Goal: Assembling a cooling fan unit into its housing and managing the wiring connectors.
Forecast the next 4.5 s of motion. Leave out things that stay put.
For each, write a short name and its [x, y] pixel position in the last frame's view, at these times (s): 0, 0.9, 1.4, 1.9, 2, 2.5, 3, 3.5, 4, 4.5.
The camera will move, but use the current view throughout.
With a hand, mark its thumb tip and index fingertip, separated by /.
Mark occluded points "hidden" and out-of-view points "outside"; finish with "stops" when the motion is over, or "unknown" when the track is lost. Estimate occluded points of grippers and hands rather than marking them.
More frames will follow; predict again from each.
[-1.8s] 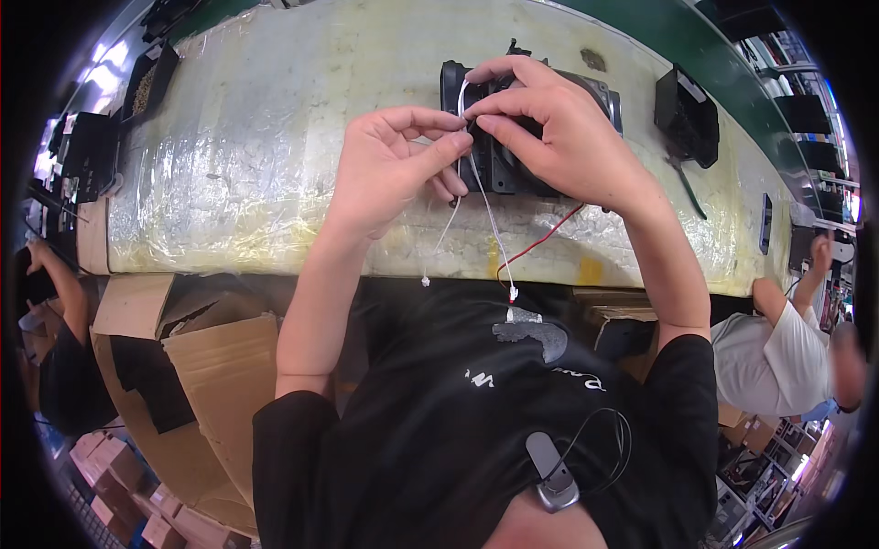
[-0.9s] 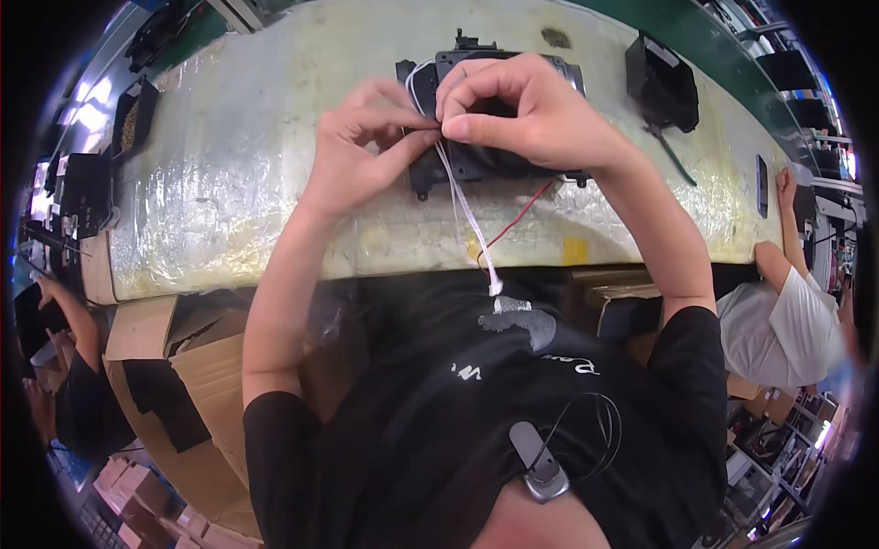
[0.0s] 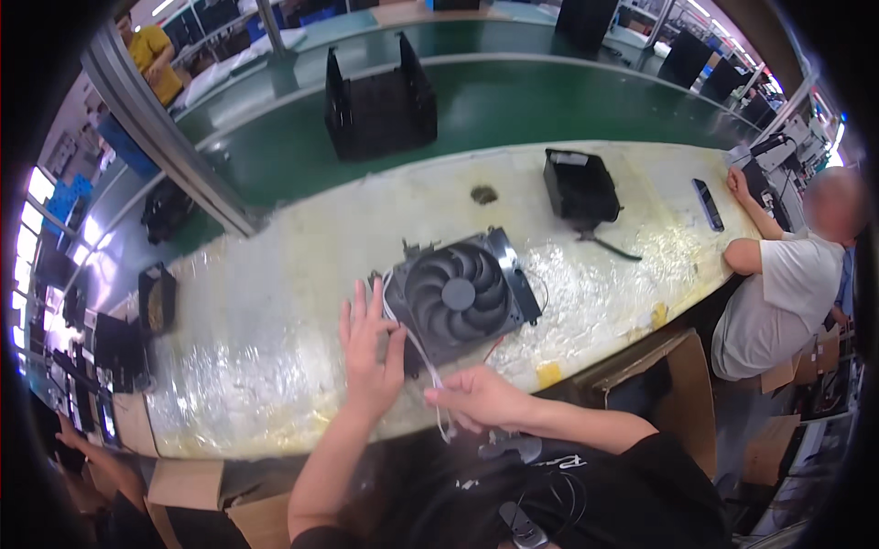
green-handled cutting pliers: [604, 243] [604, 243] [604, 243] [604, 243] [604, 243] [604, 243] [604, 243] [620, 282] [448, 310] [436, 318]
thin black zip tie: [402, 324] hidden hidden hidden hidden hidden hidden [397, 318] [387, 313] [388, 304]
left hand: [401, 331]/[395, 332] [396, 323]/[397, 309] [401, 320]/[404, 309] [401, 333]/[405, 319] [400, 336]/[406, 321] [398, 326]/[403, 318] [389, 330]/[388, 323] [397, 329]/[393, 321] [396, 319]/[389, 317] [400, 313]/[392, 313]
right hand: [427, 394]/[429, 412] [445, 444]/[442, 451] [449, 449]/[457, 446] [399, 325]/[396, 308] [400, 331]/[401, 317] [488, 281]/[499, 274] [597, 251]/[618, 197] [613, 278]/[600, 265] [502, 303]/[439, 275] [480, 310]/[441, 296]

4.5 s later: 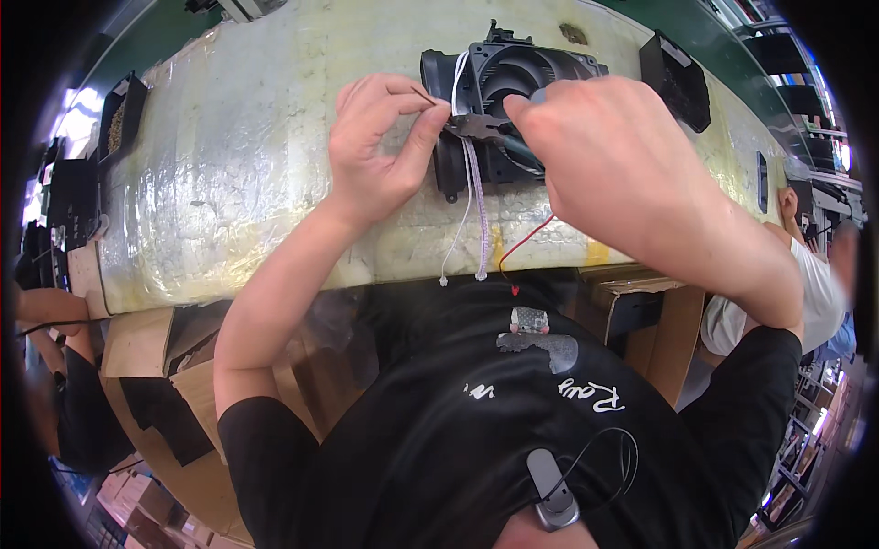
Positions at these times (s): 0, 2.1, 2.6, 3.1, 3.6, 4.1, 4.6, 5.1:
black cooling fan unit with wires: [508, 110] [508, 110] [508, 110] [508, 117] [540, 132] [722, 165] [690, 216] [604, 225]
green-handled cutting pliers: [501, 133] [654, 159] stops
black U-shaped plastic housing: outside outside outside outside outside [408, 65] [445, 112] [415, 105]
left hand: [444, 117]/[435, 114] [249, 388]/[246, 348] outside unknown
right hand: [567, 143]/[518, 107] [452, 189]/[421, 135] [450, 186]/[427, 126] [478, 178]/[449, 121] [542, 170]/[515, 119] [742, 254]/[754, 216] [756, 267]/[720, 206] [709, 215]/[635, 174]

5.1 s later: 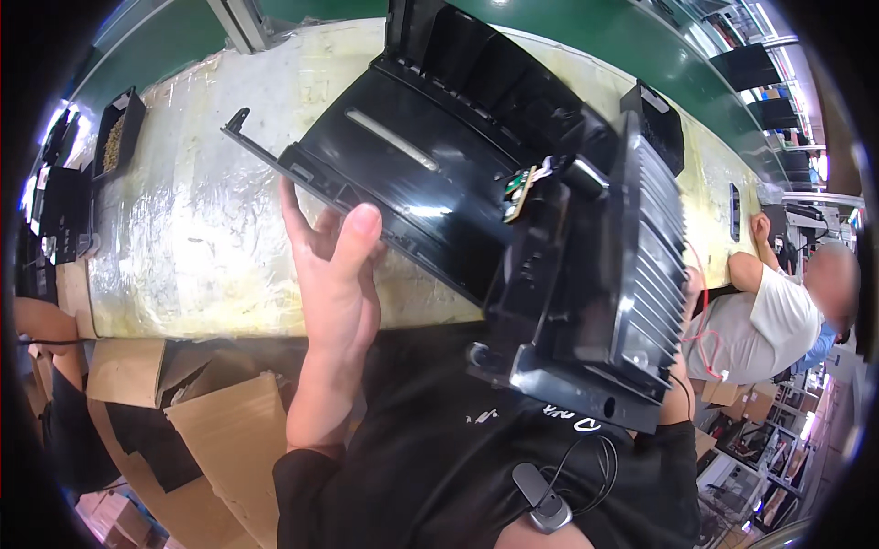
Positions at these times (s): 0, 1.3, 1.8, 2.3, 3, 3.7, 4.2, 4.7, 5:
black cooling fan unit with wires: [591, 274] [543, 256] [536, 241] [492, 204] [715, 96] [632, 25] [681, 31] [681, 31] hidden
black U-shaped plastic housing: [426, 158] [416, 163] [409, 180] [418, 170] [683, 85] [624, 14] [709, 97] stops
left hand: [373, 208]/[298, 171] [368, 246]/[325, 186] [372, 212]/[313, 167] [361, 271]/[311, 225] [545, 0]/outside outside outside outside [521, 43]/outside
right hand: [684, 266]/[621, 231] [625, 261]/[573, 224] [610, 241]/[571, 215] [652, 315]/[636, 283] [701, 55]/[652, 49] [676, 45]/[657, 38] [727, 76]/[713, 66] [689, 119]/[693, 107] unknown

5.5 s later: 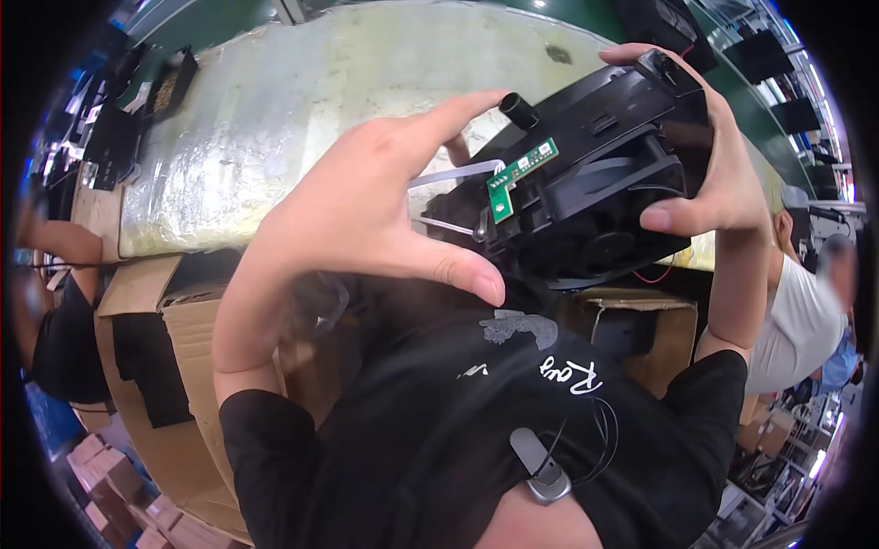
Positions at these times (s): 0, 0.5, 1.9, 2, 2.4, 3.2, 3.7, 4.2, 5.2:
black cooling fan unit with wires: [591, 172] [608, 183] [538, 147] stops
thin black zip tie: hidden hidden [677, 110] [690, 110] [537, 123] [490, 96] [481, 90] [482, 96] [467, 123]
left hand: [488, 309]/[498, 90] [482, 178]/[497, 147] [430, 139]/[435, 114] [433, 141]/[437, 116] [479, 139]/[457, 105] [460, 128]/[464, 116] [446, 145]/[452, 125] [452, 149]/[458, 129] [459, 190]/[464, 153]
right hand: [654, 216]/[607, 59] [660, 190]/[649, 95] [680, 115]/[683, 118] [693, 115]/[697, 118] [561, 121]/[563, 116] [522, 90]/[505, 84] [507, 58]/[501, 56] [503, 61]/[495, 60] [486, 121]/[479, 115]

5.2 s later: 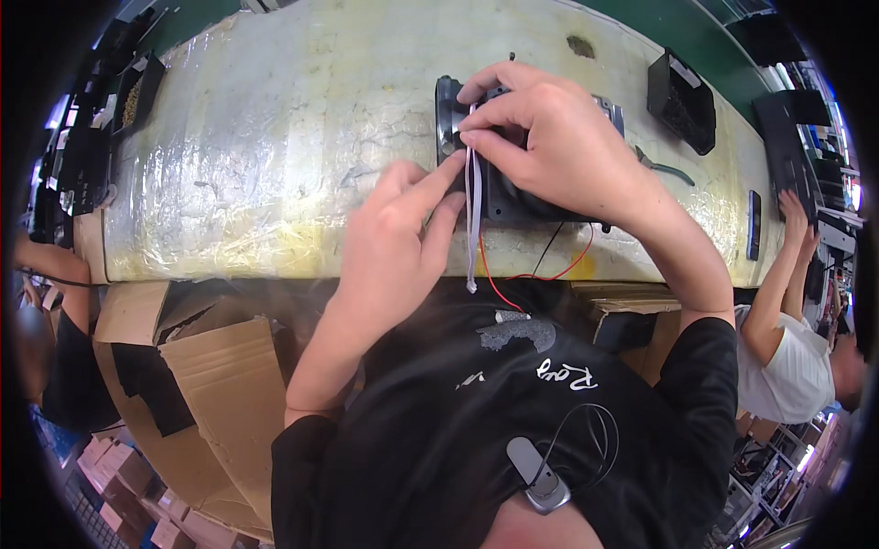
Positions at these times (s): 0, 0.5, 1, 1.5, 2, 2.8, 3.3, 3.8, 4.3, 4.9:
green-handled cutting pliers: [659, 167] [659, 167] [659, 167] [659, 167] [659, 167] [659, 167] [659, 167] [653, 179] [689, 204] [528, 174]
thin black zip tie: [461, 137] [467, 140] [473, 143] [469, 158] [469, 145] [472, 152] [470, 166] [458, 174] [457, 154] [451, 153]
left hand: [454, 207]/[459, 165] [448, 208]/[454, 181] [467, 161]/[469, 159] [467, 186]/[460, 144] [463, 179]/[457, 134] [466, 169]/[466, 157] [455, 177]/[464, 163] [454, 177]/[464, 163] [462, 163]/[461, 157] [460, 164]/[456, 160]
right hand: [483, 135]/[475, 126] [479, 166]/[477, 168] [497, 146]/[482, 130] [497, 153]/[472, 136] [495, 146]/[475, 131] [493, 162]/[497, 149] [501, 197]/[506, 190] [648, 187]/[666, 160] [668, 220]/[682, 187] [602, 201]/[546, 137]

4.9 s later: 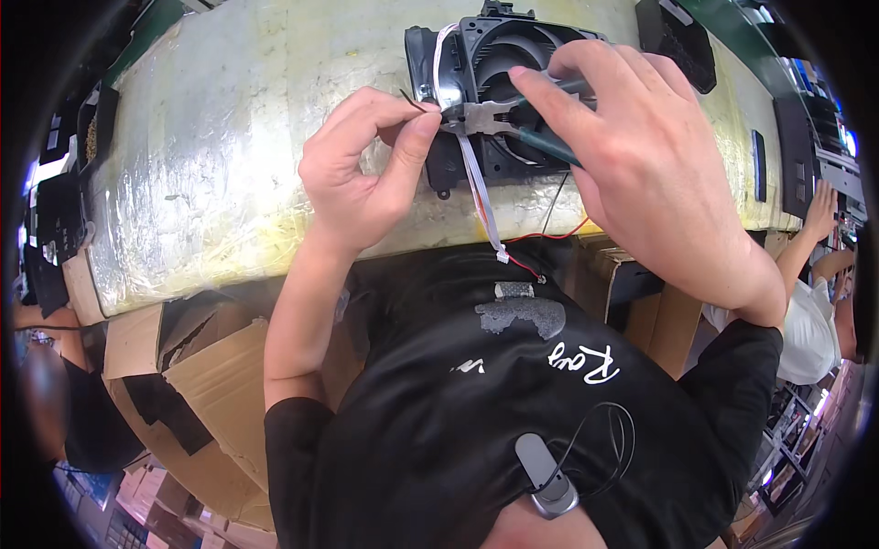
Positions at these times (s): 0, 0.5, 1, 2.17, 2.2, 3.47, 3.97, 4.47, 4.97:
black cooling fan unit with wires: [508, 99] [508, 99] [508, 99] [508, 99] [508, 99] [508, 99] [491, 71] [634, 165] [680, 177]
green-handled cutting pliers: [515, 121] [631, 85] [561, 84] [561, 84] [561, 84] [561, 84] [561, 84] hidden hidden
black U-shaped plastic housing: hidden hidden hidden [612, 294] [616, 298] [723, 229] [96, 168] [184, 125] [347, 95]
left hand: [432, 116]/[427, 113] [240, 174]/[244, 165] [274, 251]/[264, 249] [269, 256]/[274, 293] [273, 251]/[278, 289] unknown
right hand: [603, 139]/[528, 71] [628, 139]/[620, 94] [689, 196]/[697, 182] [683, 295]/[668, 301] [686, 303]/[671, 307] unknown

